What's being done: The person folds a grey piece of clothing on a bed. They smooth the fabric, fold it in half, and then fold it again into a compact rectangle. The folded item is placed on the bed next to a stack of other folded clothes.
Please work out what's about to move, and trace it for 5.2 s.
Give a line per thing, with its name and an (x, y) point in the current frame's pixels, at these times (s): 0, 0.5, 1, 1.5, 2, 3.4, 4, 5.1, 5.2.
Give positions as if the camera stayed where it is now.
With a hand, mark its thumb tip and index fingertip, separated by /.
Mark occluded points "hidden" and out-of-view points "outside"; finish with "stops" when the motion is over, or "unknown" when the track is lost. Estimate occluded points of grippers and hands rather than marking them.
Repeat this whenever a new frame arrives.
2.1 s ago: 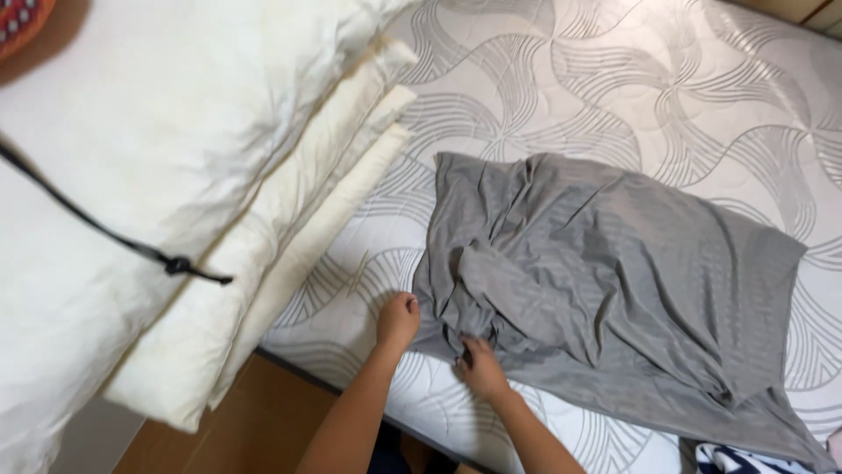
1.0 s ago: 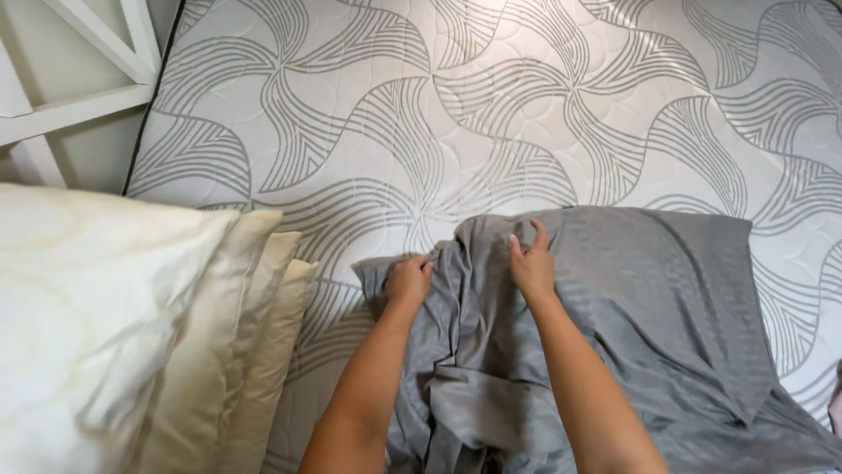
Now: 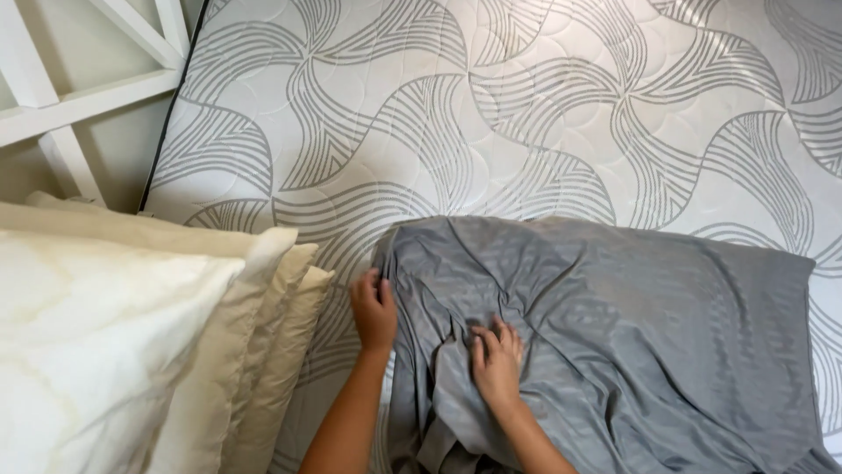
grey striped cloth: (605, 349) (596, 361) (607, 360) (610, 396) (621, 399) (651, 409) (717, 404) (696, 378) (688, 387)
left hand: (394, 283)/(390, 272) (368, 259)/(375, 256) (404, 413)/(391, 398) (399, 454)/(392, 431) (415, 446)/(424, 449) (510, 303)/(518, 276) (813, 327)/(782, 292) (598, 410)/(590, 399) (580, 404)/(574, 395)
right hand: (471, 346)/(477, 329) (451, 421)/(457, 398) (478, 401)/(480, 390) outside (485, 468)/(483, 473) outside outside (783, 470)/(750, 454) outside/(729, 457)

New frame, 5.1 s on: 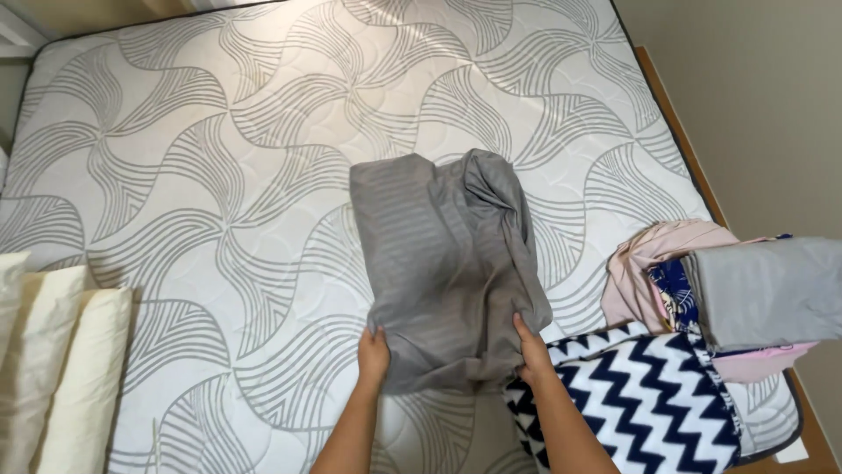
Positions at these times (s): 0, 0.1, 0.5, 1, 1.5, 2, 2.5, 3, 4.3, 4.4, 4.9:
grey striped cloth: (447, 270) (433, 278) (376, 347) (355, 383) (364, 385) (360, 364) (363, 358) (361, 361) (357, 360) (362, 363) (339, 370)
left hand: (380, 326)/(381, 322) (349, 324)/(352, 319) (276, 402)/(282, 392) outside (334, 371)/(330, 372) (317, 273)/(314, 246) (305, 249)/(304, 238) (349, 306)/(341, 278) outside/(344, 459) outside/(346, 459) outside/(267, 449)
right hand: (514, 314)/(515, 317) (497, 326)/(496, 325) (440, 420)/(449, 415) (375, 466)/(396, 435) (414, 361)/(419, 352) (430, 302)/(444, 293) (468, 283)/(485, 284) (389, 329)/(407, 307) (419, 448)/(441, 448) (428, 449)/(441, 438) outside/(378, 464)

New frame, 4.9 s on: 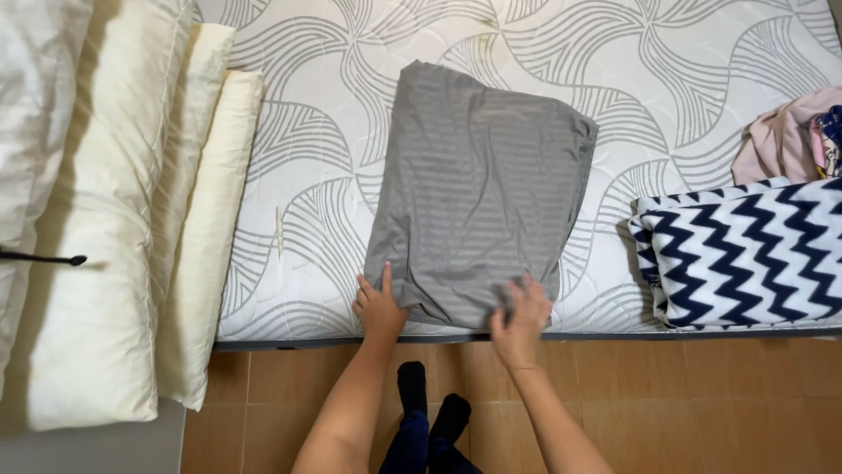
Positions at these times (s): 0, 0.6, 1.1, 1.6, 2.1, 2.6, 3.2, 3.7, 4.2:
grey striped cloth: (476, 198) (496, 192) (487, 158) (478, 143) (488, 143) (489, 139) (489, 156) (496, 144) (489, 157)
left hand: (411, 312)/(390, 264) (403, 253)/(410, 240) (396, 205)/(419, 187) (416, 139)/(407, 150) (405, 103)/(403, 96) (461, 123)/(467, 106) (462, 129)/(452, 105) (494, 145)/(477, 120) (465, 120)/(447, 99)
right hand: (495, 311)/(510, 282) (527, 298)/(516, 278) (553, 205)/(539, 197) (532, 112)/(531, 101) (542, 128)/(552, 130) (497, 144)/(501, 123) (560, 145)/(576, 145) (575, 109)/(589, 97) (505, 153)/(516, 135)

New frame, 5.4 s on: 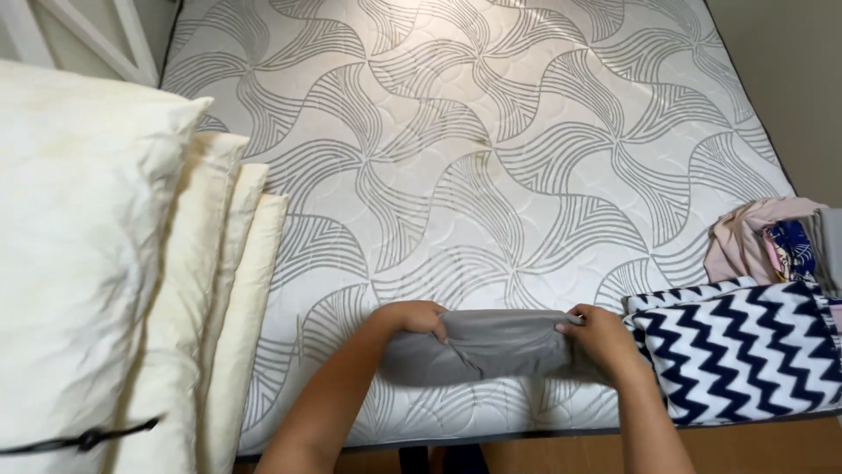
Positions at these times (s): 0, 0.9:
grey striped cloth: (493, 346) (467, 366)
left hand: (441, 339)/(449, 325) (445, 343)/(434, 298)
right hand: (557, 329)/(568, 321) (471, 401)/(469, 416)

